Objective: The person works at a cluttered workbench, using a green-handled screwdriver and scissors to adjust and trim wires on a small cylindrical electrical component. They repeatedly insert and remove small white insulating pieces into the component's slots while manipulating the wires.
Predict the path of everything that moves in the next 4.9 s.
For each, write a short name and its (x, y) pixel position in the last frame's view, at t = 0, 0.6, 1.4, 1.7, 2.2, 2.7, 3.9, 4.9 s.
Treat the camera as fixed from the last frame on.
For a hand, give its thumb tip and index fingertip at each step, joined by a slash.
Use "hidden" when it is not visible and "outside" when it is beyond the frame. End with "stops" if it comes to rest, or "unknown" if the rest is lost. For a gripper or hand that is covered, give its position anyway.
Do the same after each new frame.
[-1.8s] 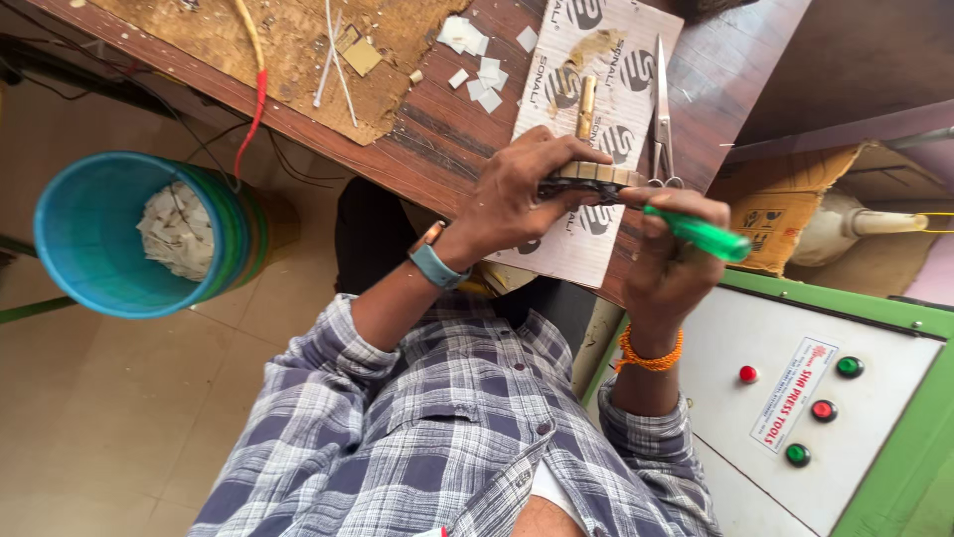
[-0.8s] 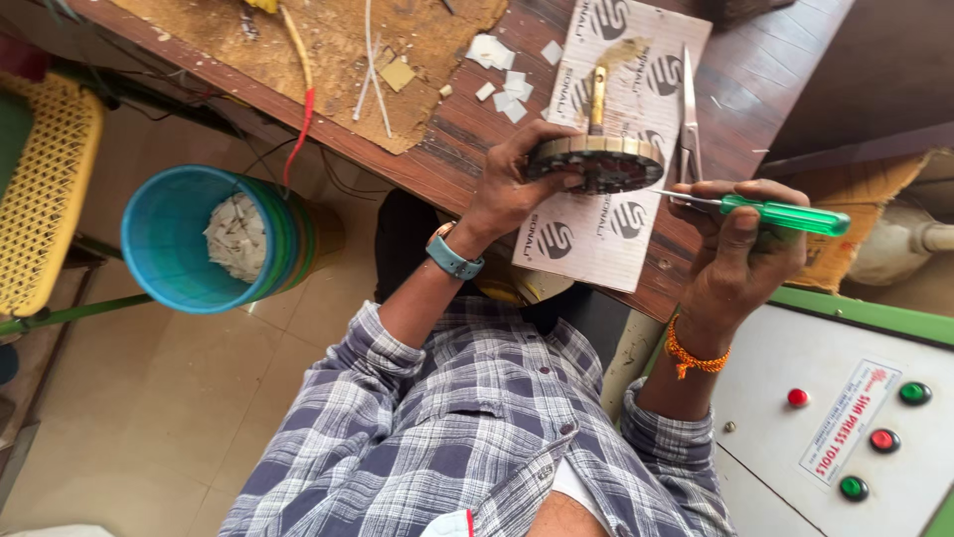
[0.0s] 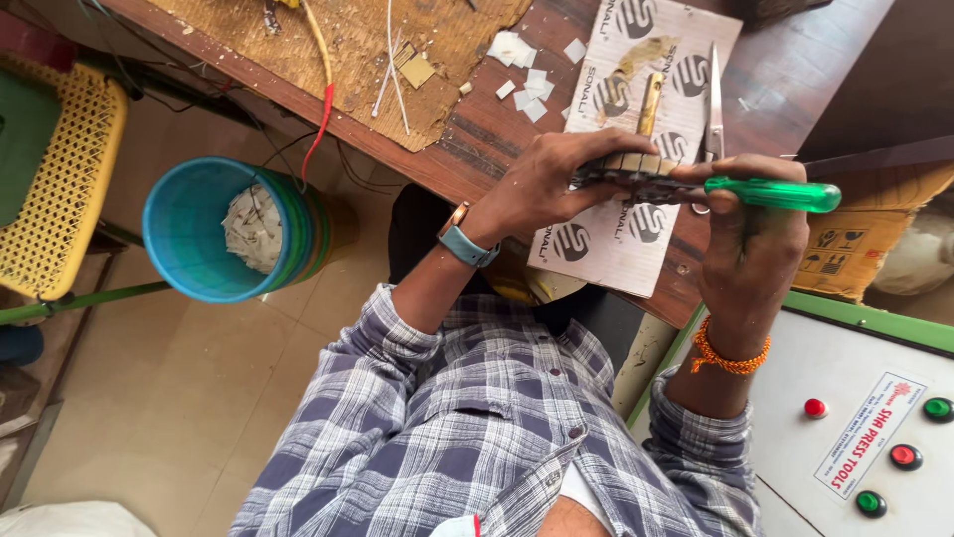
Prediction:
round motor stator with shaft: (632, 176) (653, 163) (641, 175) (639, 175) (641, 171) (621, 172) stops
green-handled screwdriver: (742, 189) (738, 210) (638, 103) stops
steel scissors: (714, 122) (714, 122) (714, 122) (714, 122) (714, 122) (714, 122) (727, 167) (640, 285)
small white insulating piece: hidden hidden hidden hidden hidden hidden (482, 235) (590, 239)
left hand: (628, 200)/(650, 143) (646, 182)/(658, 139) (637, 201)/(663, 150) (636, 198)/(657, 150) (639, 193)/(660, 158) (643, 172)/(667, 117) (477, 239)/(477, 234) (570, 242)/(586, 207)
right hand: (719, 188)/(728, 171) (724, 191)/(732, 189) (654, 209)/(667, 194) (663, 199)/(652, 187) (658, 202)/(651, 195) (710, 226)/(701, 186) (726, 233)/(746, 225) (582, 370)/(579, 324)

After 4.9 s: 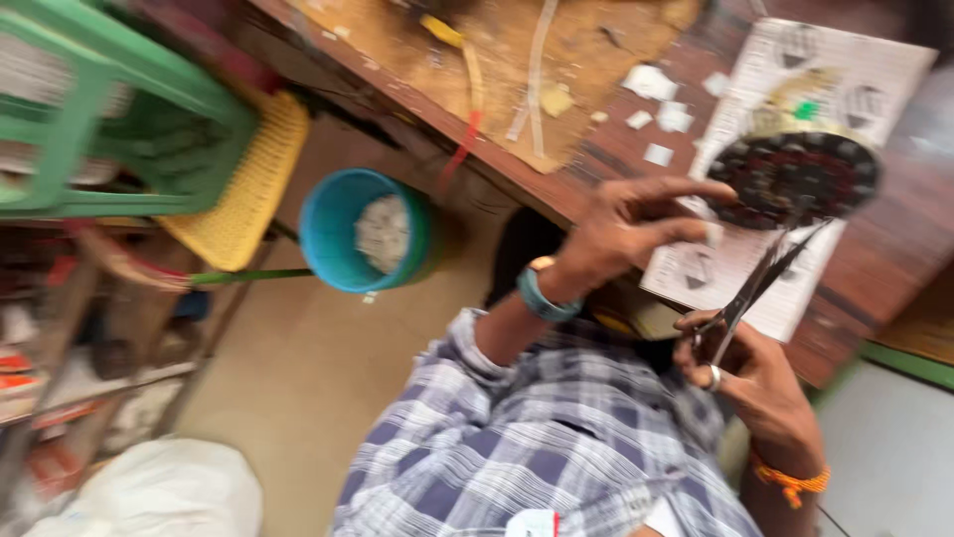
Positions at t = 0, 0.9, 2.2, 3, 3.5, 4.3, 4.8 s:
steel scissors: (750, 291) (659, 269) (685, 273) (708, 311) (873, 197) (851, 170) (851, 170)
small white insulating piece: (713, 233) (643, 215) (693, 226) (663, 206) (612, 227) (668, 277) (669, 276)
left hand: (690, 235)/(710, 201) (643, 204)/(645, 202) (674, 228)/(681, 220) (661, 198)/(666, 192) (607, 231)/(608, 207) (656, 296)/(659, 281) (661, 295)/(660, 279)
right hand: (681, 371)/(679, 325) (630, 349)/(630, 314) (642, 360)/(640, 299) (670, 342)/(678, 310) (880, 250)/(899, 229) (678, 279)/(683, 264) (683, 277)/(693, 265)

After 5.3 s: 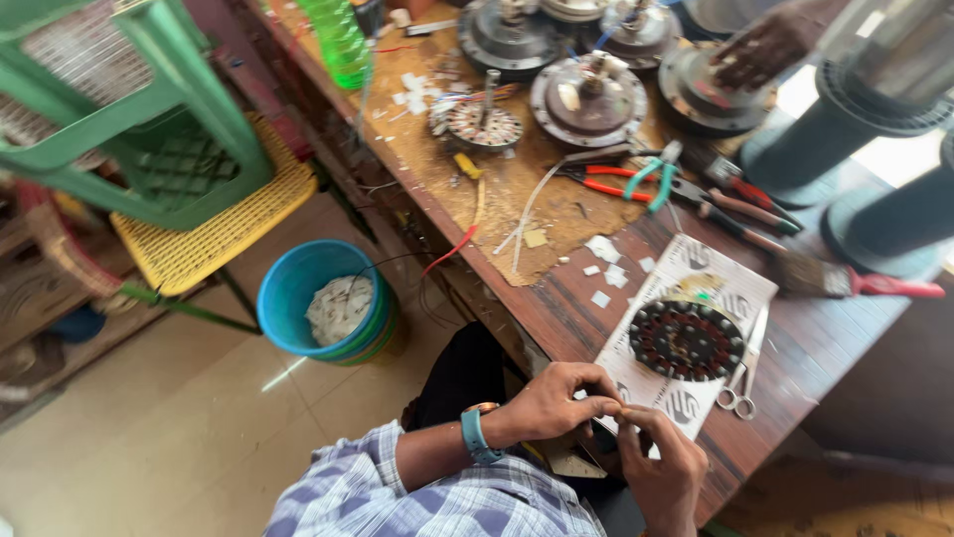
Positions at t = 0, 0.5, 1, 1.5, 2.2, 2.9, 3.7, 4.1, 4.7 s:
small white insulating piece: (618, 407) (606, 393) hidden hidden hidden (613, 394) hidden hidden (630, 446)
left hand: (612, 406)/(614, 406) (606, 388)/(598, 386) (618, 388)/(620, 378) (577, 364)/(594, 356) (596, 396)/(598, 387) (606, 394)/(602, 395) (626, 404)/(614, 396) (626, 414)/(618, 401) (633, 446)/(619, 430)
right hand: (622, 419)/(626, 414) (616, 396)/(618, 384) (628, 393)/(624, 388) (571, 434)/(572, 427) (612, 403)/(619, 396) (613, 409)/(622, 401) (635, 408)/(639, 402) (625, 420)/(627, 412) (626, 440)/(619, 434)

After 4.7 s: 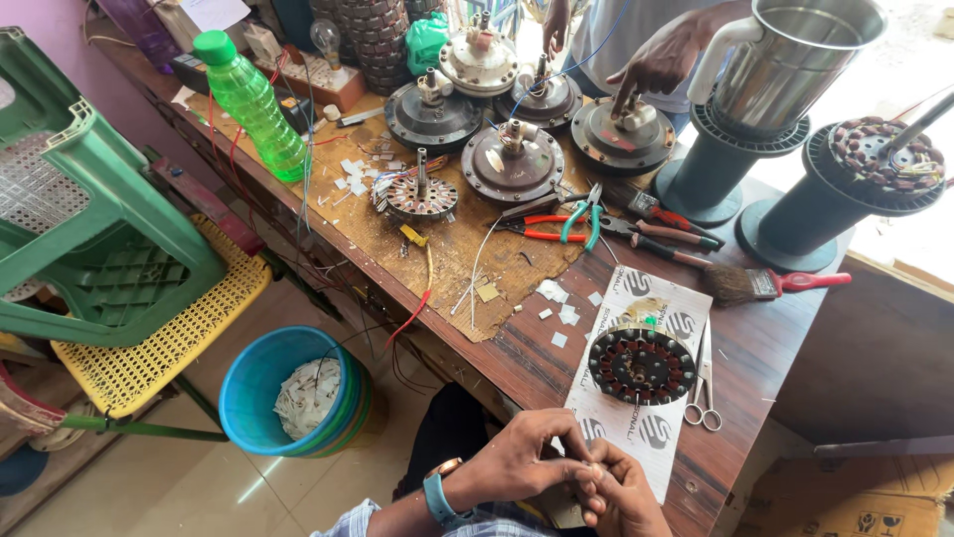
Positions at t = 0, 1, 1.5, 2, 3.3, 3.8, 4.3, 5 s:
round motor stator with shaft: (641, 364) (649, 379) (663, 388) (664, 391) (663, 388) (648, 382) (632, 403) (633, 421)
small white insulating piece: (595, 470) (712, 425) (676, 398) hidden hidden hidden hidden hidden
left hand: (593, 473)/(578, 458) (649, 383)/(652, 341) (666, 404)/(675, 364) (665, 400)/(670, 379) (659, 396)/(657, 377) (649, 399)/(653, 373) (636, 427)/(633, 381) (635, 438)/(629, 402)
right hand: (594, 462)/(587, 457) (712, 417)/(720, 420) (680, 399)/(686, 399) (684, 404)/(684, 398) (670, 401)/(665, 398) (647, 397)/(650, 396) (626, 419)/(654, 390) (628, 430)/(648, 412)

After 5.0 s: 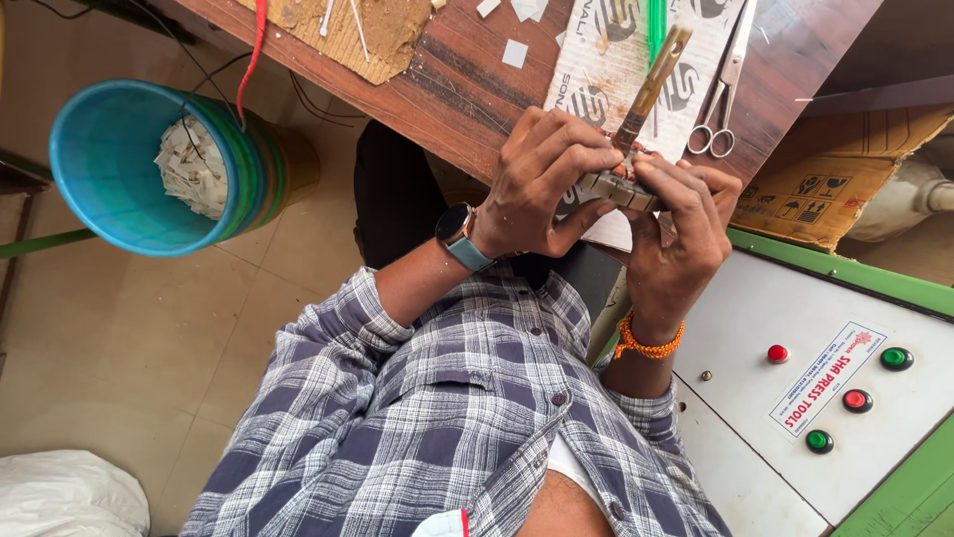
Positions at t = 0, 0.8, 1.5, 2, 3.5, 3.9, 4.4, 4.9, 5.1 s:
round motor stator with shaft: (619, 185) (625, 174) (632, 164) (646, 167) (677, 174) (674, 177) (665, 159) (631, 126) (629, 121)
green-handled screwdriver: (656, 33) (656, 33) (656, 33) (720, 12) (775, 259) (761, 243) (876, 190) (773, 170) (750, 156)
left hand: (617, 203)/(614, 156) (610, 219)/(629, 172) (621, 204)/(625, 163) (613, 207)/(637, 172) (660, 236)/(712, 117) (654, 214)/(700, 175) (649, 177)/(686, 135) (612, 152)/(637, 105) (618, 143)/(646, 92)
right hand: (609, 193)/(641, 165) (630, 198)/(648, 182) (723, 72)/(717, 49) (713, 45)/(721, 7) (760, 258)/(795, 240) (721, 218)/(760, 204) (896, 186)/(927, 148) (770, 166)/(781, 146) (716, 143)/(733, 137)

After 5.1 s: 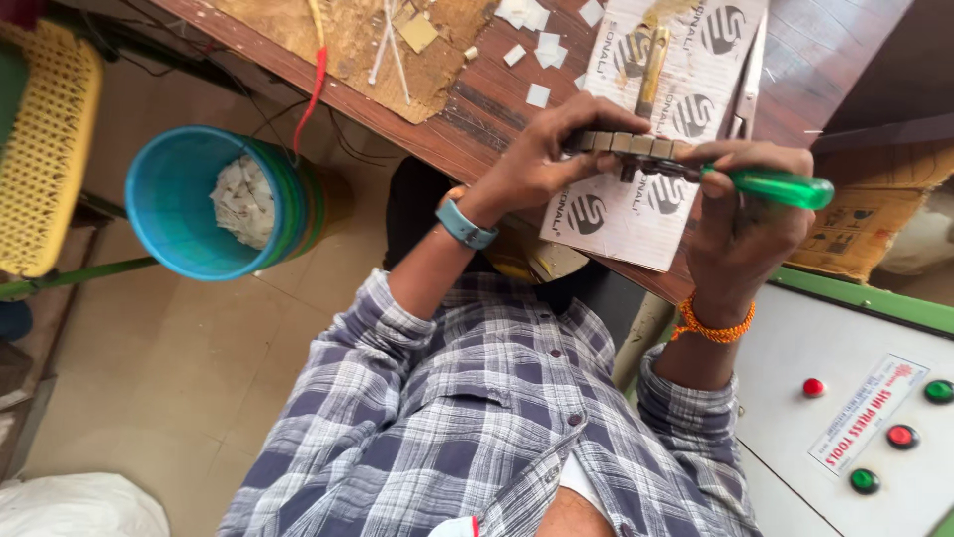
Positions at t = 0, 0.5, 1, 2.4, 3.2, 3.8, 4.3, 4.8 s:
round motor stator with shaft: (632, 149) (658, 148) (668, 139) (686, 156) (683, 165) (673, 183) (660, 175) (624, 106)
green-handled screwdriver: (742, 182) (767, 178) (818, 159) (777, 190) (749, 45) (602, 79) stops
left hand: (623, 170)/(647, 123) (647, 172)/(679, 124) (641, 159)/(665, 107) (659, 179)/(700, 119) (661, 180)/(688, 143) (661, 190)/(687, 156) (664, 186)/(675, 138) (491, 110)/(502, 77)
right hand: (710, 171)/(729, 164) (713, 176)/(735, 158) (802, 157)/(821, 136) (727, 169)/(774, 153) (724, 54)/(732, 45) (682, 202)/(673, 162) (672, 189)/(678, 148) (722, 112)/(744, 100)

